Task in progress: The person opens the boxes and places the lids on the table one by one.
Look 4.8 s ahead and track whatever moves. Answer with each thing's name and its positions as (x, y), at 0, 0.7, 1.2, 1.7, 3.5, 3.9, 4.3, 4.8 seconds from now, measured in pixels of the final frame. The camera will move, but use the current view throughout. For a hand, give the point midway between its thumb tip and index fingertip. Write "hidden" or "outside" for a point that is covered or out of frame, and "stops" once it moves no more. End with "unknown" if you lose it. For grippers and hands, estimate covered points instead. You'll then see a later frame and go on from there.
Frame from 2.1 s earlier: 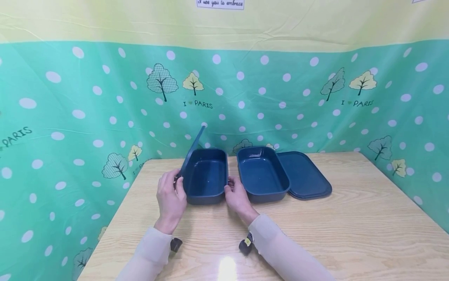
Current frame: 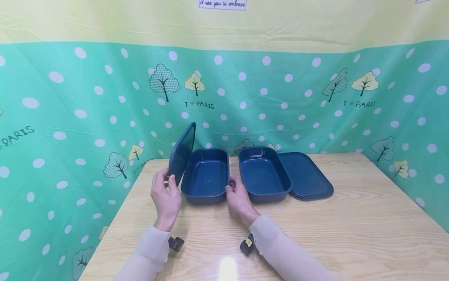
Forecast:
dark blue plastic lid: (182, 155) (178, 154) (175, 155) (173, 155) (166, 159) (165, 159) stops
left hand: (167, 174) (163, 174) (160, 174) (157, 174) (149, 178) (148, 179) stops

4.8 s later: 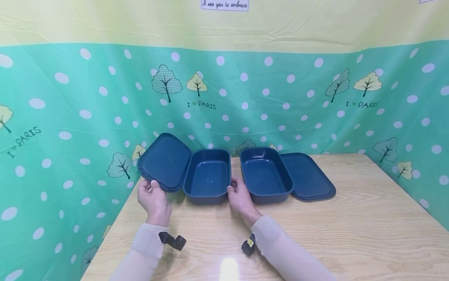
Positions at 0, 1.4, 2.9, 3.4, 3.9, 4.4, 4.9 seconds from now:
dark blue plastic lid: (165, 162) (162, 167) (162, 171) (162, 172) (162, 174) stops
left hand: (148, 180) (147, 183) (147, 186) (147, 189) (149, 191) (148, 195) (149, 196)

